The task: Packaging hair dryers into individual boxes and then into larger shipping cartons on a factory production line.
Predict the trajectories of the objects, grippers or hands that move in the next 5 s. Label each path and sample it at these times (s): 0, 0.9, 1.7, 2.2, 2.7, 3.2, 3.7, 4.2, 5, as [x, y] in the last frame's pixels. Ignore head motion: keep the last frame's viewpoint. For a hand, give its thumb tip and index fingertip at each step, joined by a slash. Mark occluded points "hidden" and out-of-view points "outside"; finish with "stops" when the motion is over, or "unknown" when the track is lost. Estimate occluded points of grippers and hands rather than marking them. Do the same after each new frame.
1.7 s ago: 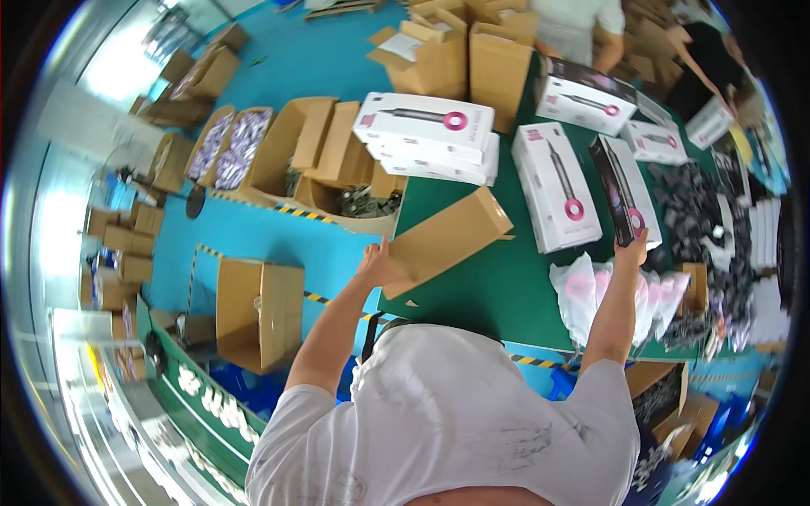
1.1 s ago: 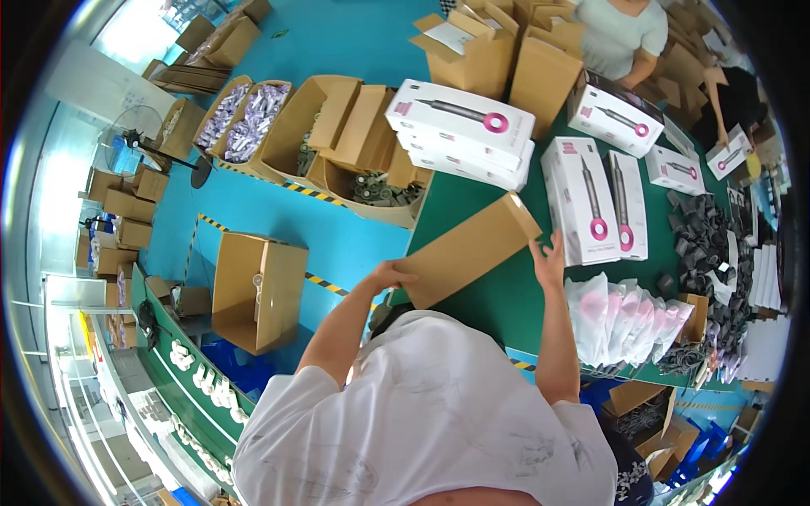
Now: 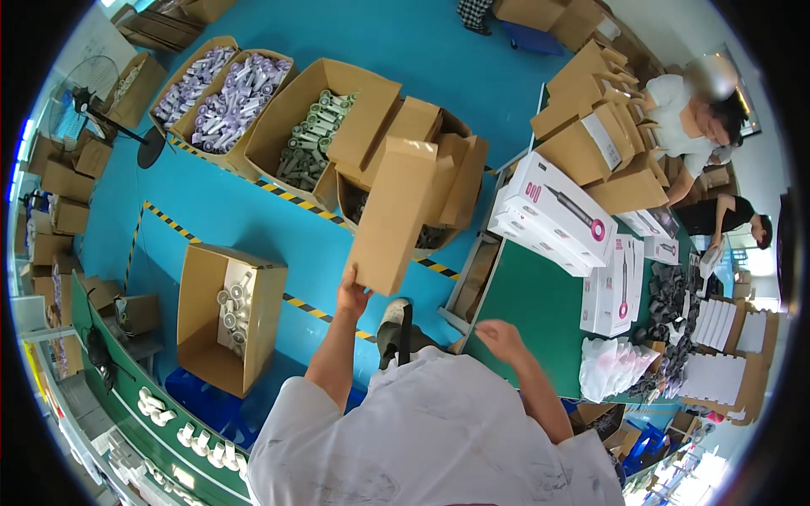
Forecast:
long brown cardboard box: [392, 215] [310, 135] [310, 135] [310, 135] [310, 135] [310, 135] [310, 135] [310, 135] hidden
long brown cardboard box: [589, 145] [589, 145] [589, 145] [589, 145] [583, 141] [585, 136] [596, 277] [558, 379] [615, 402]
left hand: [351, 267]/[359, 260] [333, 312]/[335, 324] [519, 172]/[509, 159] [511, 189]/[500, 180] [332, 318]/[324, 317] [319, 340]/[317, 344] [462, 275]/[480, 242] [565, 404]/[582, 375] [633, 454]/[654, 432]
right hand: [478, 331]/[478, 326] [553, 306]/[562, 291] [588, 253]/[592, 267] [595, 247]/[616, 254] [568, 155]/[611, 157] [575, 153]/[602, 157] [617, 338]/[622, 325] [551, 410]/[535, 390] [575, 414]/[560, 389]

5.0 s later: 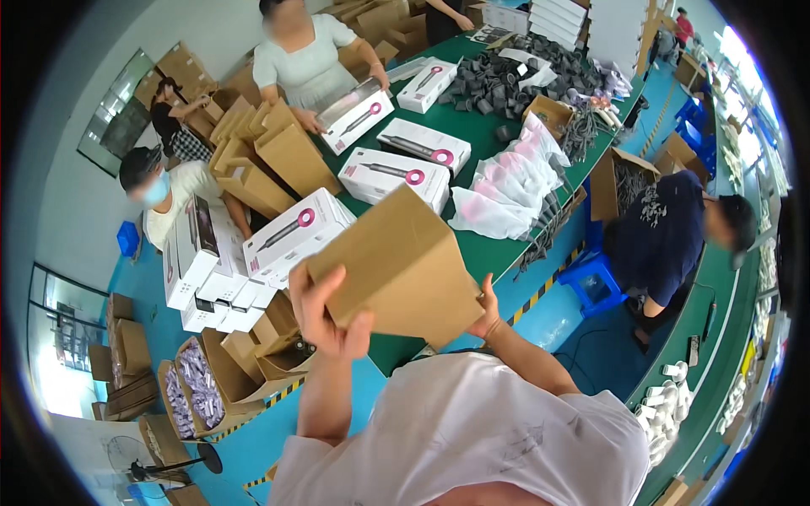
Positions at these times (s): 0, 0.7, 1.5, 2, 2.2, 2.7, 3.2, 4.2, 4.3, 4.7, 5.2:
long brown cardboard box: [395, 268] [373, 228] [355, 201] [352, 214] [342, 215] [376, 216] [366, 233] [384, 221] [386, 200] [326, 253] [276, 290]
white hair dryer box: hidden hidden hidden hidden hidden hidden hidden hidden hidden [439, 247] [393, 263]
left hand: [365, 309]/[336, 269] [403, 277]/[349, 249] [381, 274]/[337, 229] [364, 273]/[361, 242] [359, 275]/[361, 238] [382, 268]/[382, 247] [364, 259]/[361, 243] [346, 248]/[324, 229] [334, 263]/[306, 214] [257, 301]/[254, 261] [227, 339]/[226, 298]
right hand: [492, 282]/[445, 292] [445, 242]/[423, 252] [442, 231]/[420, 166] [433, 233]/[430, 196] [437, 228]/[430, 195] [449, 224]/[439, 202] [445, 217]/[434, 206] [420, 194]/[406, 187] [407, 162]/[397, 166] [439, 109]/[424, 102] [414, 271]/[416, 218]

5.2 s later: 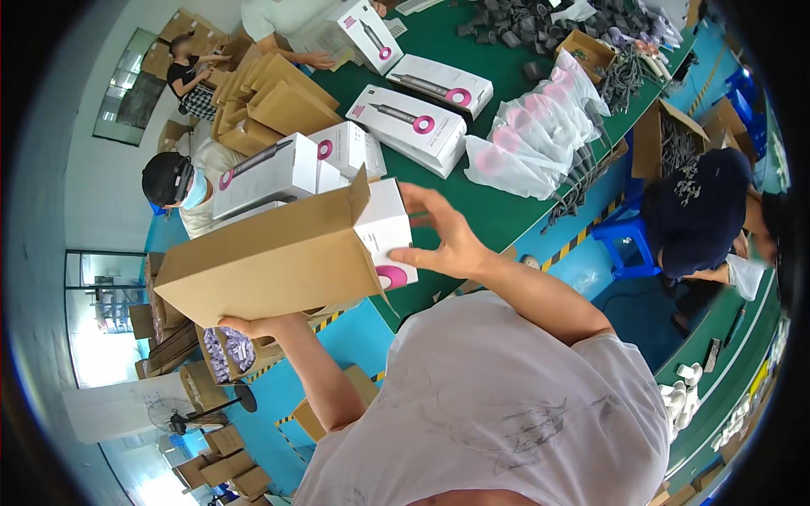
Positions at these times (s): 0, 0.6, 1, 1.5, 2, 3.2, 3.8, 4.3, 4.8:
long brown cardboard box: [272, 263] [306, 278] [340, 290] [366, 289] [325, 287] [389, 388] [373, 391] [354, 393] [335, 394]
white hair dryer box: [386, 234] [428, 240] [453, 249] [473, 226] [464, 213] [442, 79] [445, 77] hidden hidden
short stack of hair dryer boxes: [406, 129] [406, 129] [406, 129] [406, 129] [406, 129] [406, 129] [410, 120] [443, 71] [454, 55]
left hand: [223, 322]/[223, 280] [215, 358]/[214, 318] [241, 347]/[252, 312] [246, 314]/[264, 289] [200, 319]/[214, 287] [335, 443]/[349, 428] [341, 446]/[354, 434] unknown
right hand: [394, 258]/[401, 191] [415, 255]/[415, 216] [443, 248]/[441, 232] [467, 227]/[465, 219] [513, 196]/[494, 171] [470, 86]/[483, 94] [399, 167]/[394, 140] [421, 114]/[422, 97] [446, 105]/[445, 99]

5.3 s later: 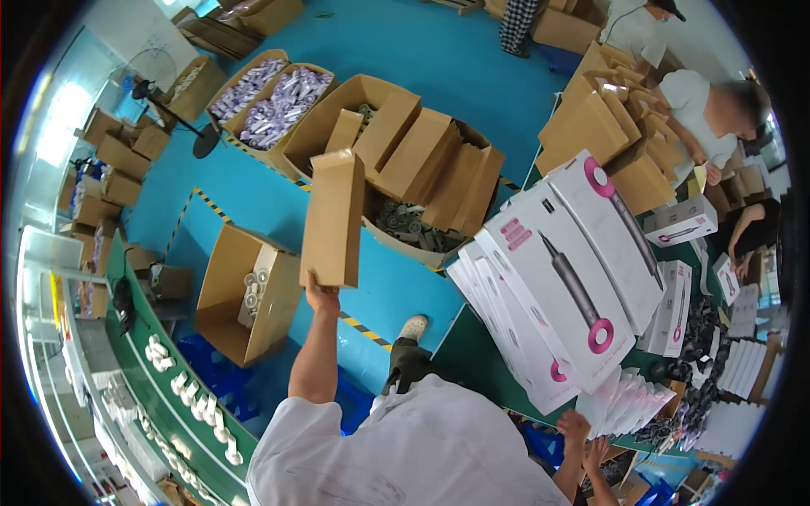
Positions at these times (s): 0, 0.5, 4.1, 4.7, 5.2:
long brown cardboard box: [332, 219] [355, 125] stops
tall stack of hair dryer boxes: [570, 278] [570, 278] [596, 304] [654, 292] [666, 295]
left hand: [306, 270]/[316, 264] [370, 166]/[382, 172] [610, 232]/[602, 252] [529, 220]/[525, 227] [538, 135]/[545, 108]
right hand: [572, 411]/[568, 410] [545, 429]/[544, 420] unknown

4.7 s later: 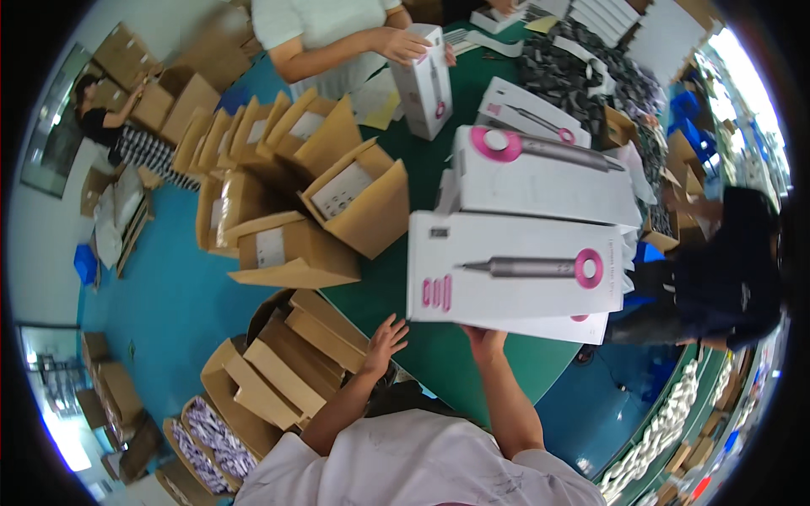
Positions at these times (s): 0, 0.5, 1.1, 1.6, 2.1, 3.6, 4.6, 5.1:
long brown cardboard box: [291, 253] [291, 253] [316, 252] [473, 389] [508, 415] [453, 384] [623, 501] outside
tall stack of hair dryer boxes: [529, 234] [539, 202] [529, 211] stops
left hand: [385, 328]/[391, 315] [290, 290]/[259, 268] [323, 279]/[312, 251] [455, 393]/[437, 363] [482, 395]/[467, 376] [447, 392]/[445, 370] [517, 464]/[524, 436] [539, 481]/[557, 453]
right hand: [495, 305]/[485, 301] [482, 274]/[484, 257] [336, 281]/[356, 220] [471, 444]/[508, 419] [497, 427]/[523, 413] [502, 367]/[502, 373] [604, 473]/[646, 460] outside/[571, 498]

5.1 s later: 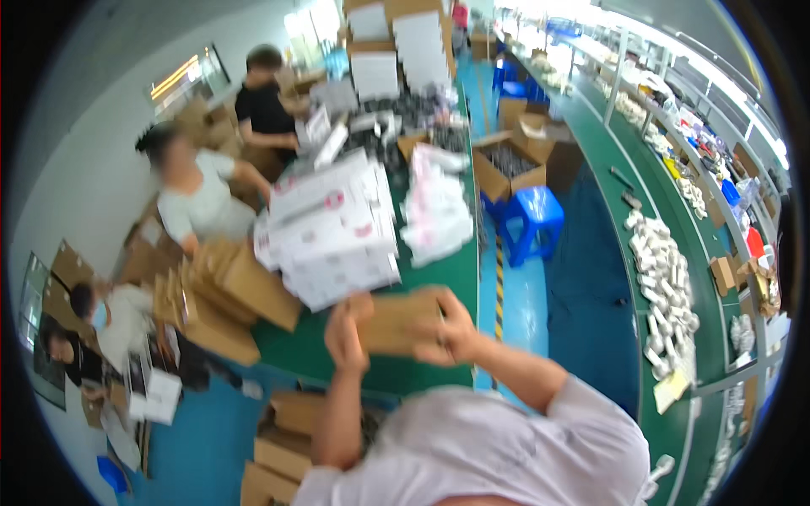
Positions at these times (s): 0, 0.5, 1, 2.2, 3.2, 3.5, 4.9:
long brown cardboard box: [397, 324] [399, 347] [387, 319] [399, 321] [404, 325] [424, 315] [431, 256]
left hand: [354, 328]/[365, 311] [362, 330]/[372, 317] [347, 320]/[356, 310] [359, 332]/[365, 323] [350, 319]/[362, 306] [380, 299]/[374, 291] [416, 298]/[383, 242]
right hand: [414, 368]/[408, 331] [423, 376]/[415, 343] [413, 353]/[412, 296] [448, 330]/[431, 315] [436, 308]/[441, 292] [463, 298]/[462, 275] [414, 249]/[403, 227]

